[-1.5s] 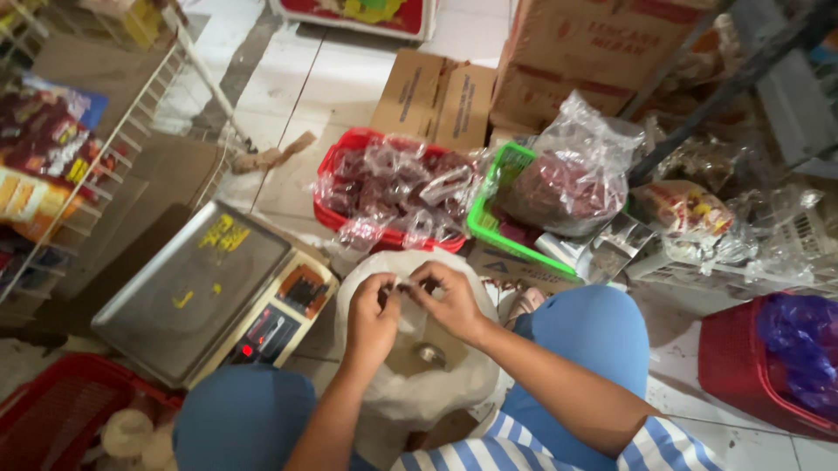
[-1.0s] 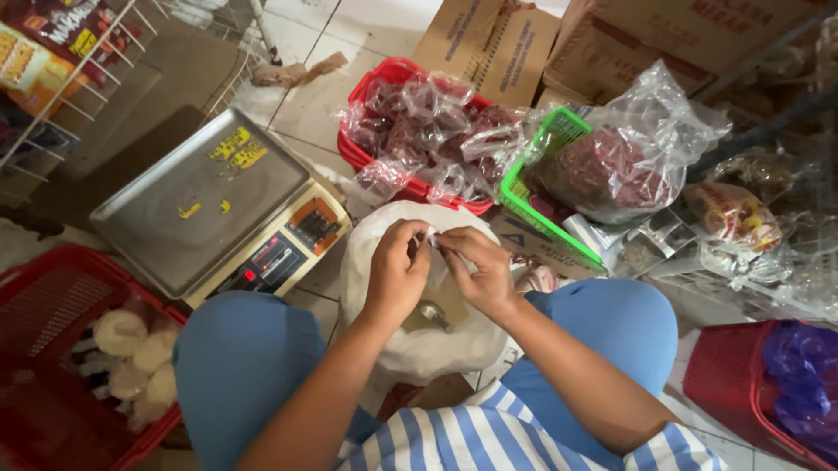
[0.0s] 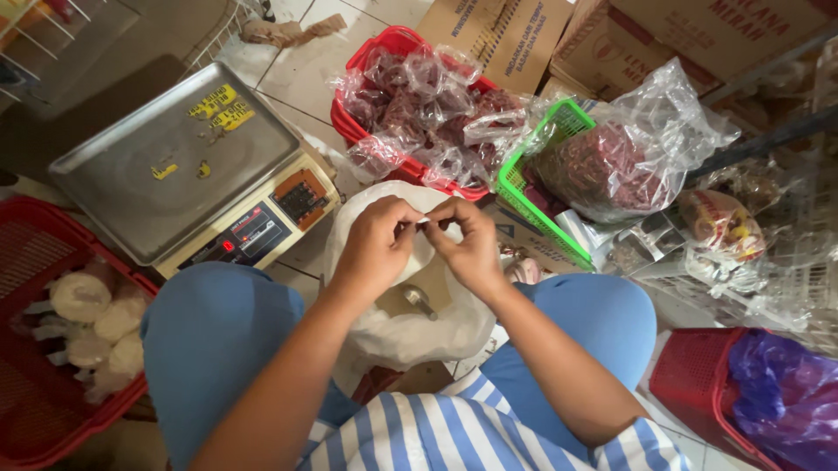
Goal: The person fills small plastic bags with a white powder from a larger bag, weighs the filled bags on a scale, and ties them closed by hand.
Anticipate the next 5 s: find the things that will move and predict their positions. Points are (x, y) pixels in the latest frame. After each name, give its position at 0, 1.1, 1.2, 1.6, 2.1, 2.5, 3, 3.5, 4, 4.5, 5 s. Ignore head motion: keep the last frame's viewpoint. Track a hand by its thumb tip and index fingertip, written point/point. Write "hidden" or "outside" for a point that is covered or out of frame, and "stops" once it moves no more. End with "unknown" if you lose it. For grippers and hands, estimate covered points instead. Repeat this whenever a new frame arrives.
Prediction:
knotted small bag of white powder: (419, 251) (414, 248) (414, 248) (421, 252) (421, 266) (429, 281) (430, 290) (335, 198) (30, 332) (123, 294) (118, 284)
left hand: (412, 227)/(415, 217) (411, 213)/(406, 207) (407, 214)/(405, 210) (422, 220)/(419, 217) (434, 219)/(428, 210) (457, 250)/(456, 248) (457, 246)/(458, 251) (325, 150)/(340, 162) outside/(20, 304) (93, 287)/(93, 291) (65, 219)/(64, 206)
right hand: (430, 226)/(435, 220) (431, 231)/(429, 226) (430, 232)/(430, 225) (423, 231)/(431, 221) (431, 235)/(430, 223) (458, 223)/(454, 227) (487, 207)/(482, 198) (479, 193)/(473, 181) (431, 241)/(421, 226) (438, 246)/(428, 233) (434, 258)/(426, 241)

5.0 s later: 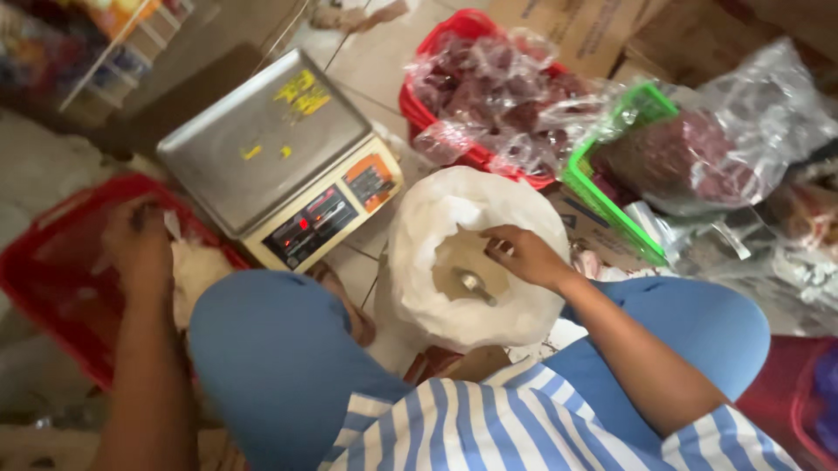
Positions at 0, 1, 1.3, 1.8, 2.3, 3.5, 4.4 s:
open small clear plastic bag: hidden hidden hidden hidden hidden (677, 196) (528, 244)
square steel scoop: (729, 240) (729, 240) (708, 257) (662, 212) (647, 137) (645, 155) (645, 155)
left hand: (153, 208)/(151, 196) (494, 247)/(490, 242) (486, 245)/(478, 239) (497, 255)/(490, 253) (488, 253)/(480, 250) (487, 268)/(483, 260) (525, 210)/(513, 213)
right hand: (491, 253)/(483, 236) (641, 216)/(639, 213) (715, 242)/(734, 224) (687, 191)/(688, 189) (639, 185)/(636, 173) (687, 181)/(697, 181) (545, 211)/(542, 227)

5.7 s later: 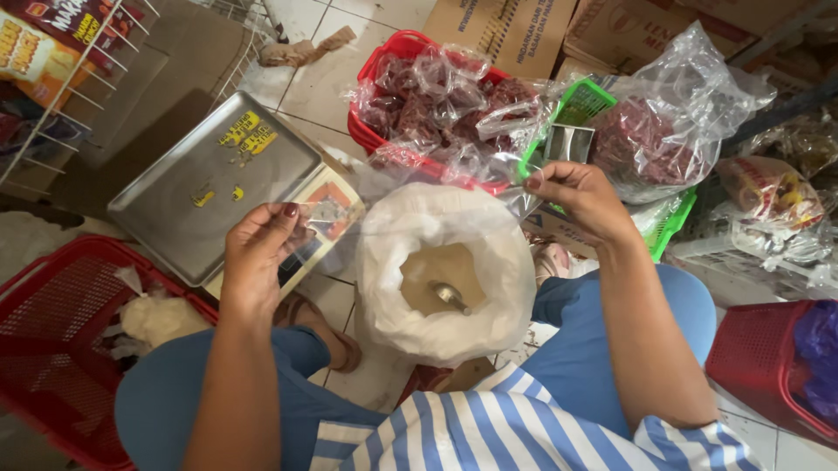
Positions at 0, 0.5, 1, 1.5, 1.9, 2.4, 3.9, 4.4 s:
open small clear plastic bag: (412, 190) (413, 191) (453, 204) (447, 264) (440, 241) (442, 250) (447, 243) (436, 244)
left hand: (289, 212)/(296, 212) (300, 212)/(300, 218) (354, 219)/(310, 179) (447, 247)/(450, 248) (403, 222)/(412, 226) (436, 249)/(428, 231) (440, 248)/(441, 239) (416, 234)/(416, 223)
right hand: (534, 191)/(531, 184) (538, 176)/(537, 177) (507, 190)/(503, 187) (449, 230)/(456, 235) (457, 240)/(462, 233) (468, 229)/(458, 225) (446, 241)/(441, 225) (458, 242)/(443, 229)

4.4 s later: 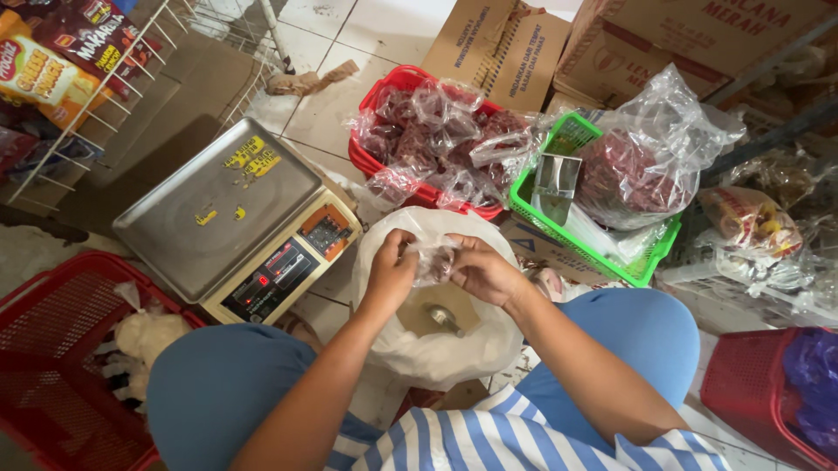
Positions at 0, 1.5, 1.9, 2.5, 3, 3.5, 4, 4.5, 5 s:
open small clear plastic bag: (432, 263) (390, 258) (371, 256) (367, 262) (370, 269) (379, 258) (402, 263) (435, 296) (455, 284)
rounded metal scoop: (440, 315) (440, 315) (427, 314) (452, 281) (422, 328) (421, 303) (445, 299) (475, 297) (466, 284)
left hand: (413, 254)/(413, 244) (381, 249)/(371, 230) (364, 249)/(357, 236) (358, 257)/(354, 244) (362, 262)/(358, 250) (372, 261)/(354, 242) (388, 244)/(382, 243) (437, 268)/(432, 267) (443, 262)/(448, 260)
right hand: (453, 261)/(439, 248) (430, 268)/(423, 259) (429, 328)/(437, 313) (454, 285)/(460, 281) (434, 323)/(434, 319) (434, 304)/(434, 308) (471, 311)/(471, 318) (508, 300)/(509, 309) (481, 267)/(484, 263)

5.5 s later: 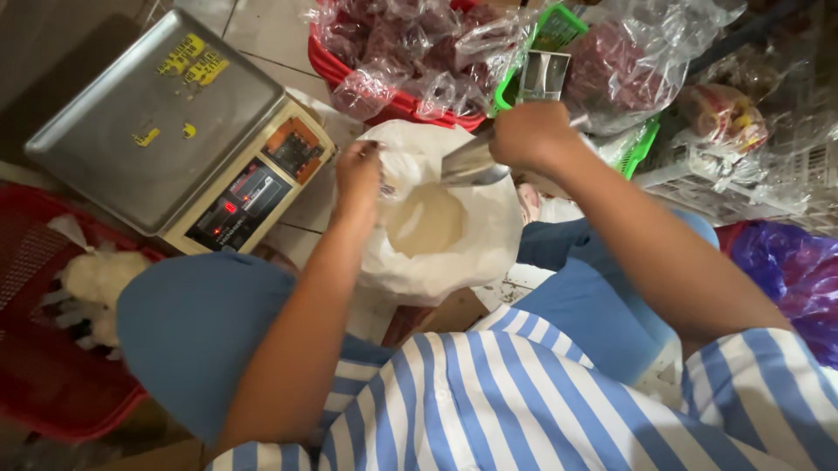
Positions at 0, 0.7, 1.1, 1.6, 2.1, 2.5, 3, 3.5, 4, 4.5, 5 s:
open small clear plastic bag: (397, 177) (334, 175) (326, 179) (332, 171) (332, 179) (353, 181) (382, 183) (417, 200) (444, 213) (411, 184) (341, 159)
rounded metal scoop: (471, 164) (427, 216) (427, 205) (401, 213) (399, 238) (412, 217) (433, 206) (468, 198) (481, 185) (495, 170) (412, 222)
left hand: (375, 145)/(385, 146) (329, 160)/(321, 151) (316, 175)/(307, 166) (318, 166)/(312, 159) (324, 169)/(321, 162) (348, 156)/(347, 154) (373, 148)/(367, 154) (427, 167)/(431, 167) (443, 170)/(455, 161) (402, 160)/(409, 153) (317, 136)/(327, 132)
right hand: (503, 145)/(512, 145) (429, 231)/(435, 234) (430, 211)/(435, 207) (403, 226)/(397, 211) (414, 237)/(406, 234) (435, 227)/(430, 227) (465, 217)/(464, 219) (508, 201)/(502, 203) (491, 164)/(503, 156) (523, 161)/(541, 151) (423, 233)/(427, 237)

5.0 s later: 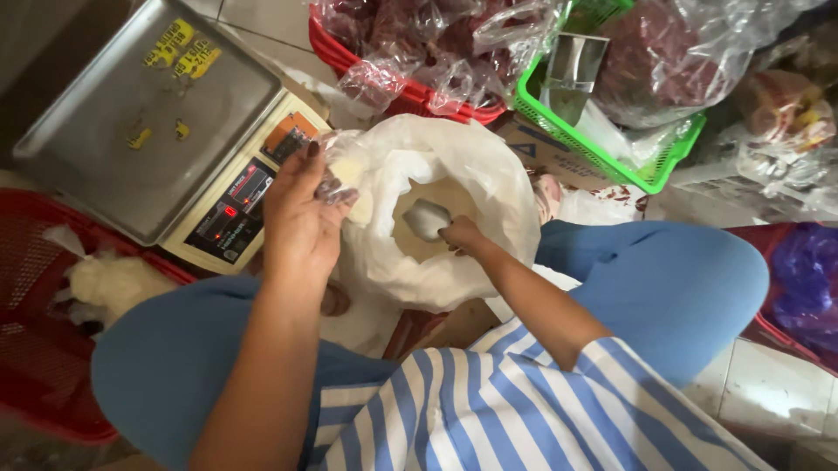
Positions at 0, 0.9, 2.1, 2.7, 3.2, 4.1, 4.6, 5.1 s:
open small clear plastic bag: (343, 177) (334, 178) (357, 186) (397, 183) (424, 197) (445, 217) stops
rounded metal scoop: (427, 220) (427, 217) (420, 231) (441, 216) (508, 215) (501, 200) (498, 198) (499, 191)
left hand: (313, 152)/(327, 144) (304, 169)/(316, 167) (335, 167)/(347, 164) (381, 155)/(391, 153) (414, 176)/(425, 169) (459, 193)/(466, 167) (457, 191)/(465, 166) (454, 191)/(460, 160)
right hand: (439, 231)/(443, 235) (440, 221)/(438, 205) (440, 229)/(431, 223) (469, 229)/(460, 225) (552, 226)/(536, 217) (542, 194)/(540, 181) (544, 187)/(542, 167) (548, 185)/(531, 176)

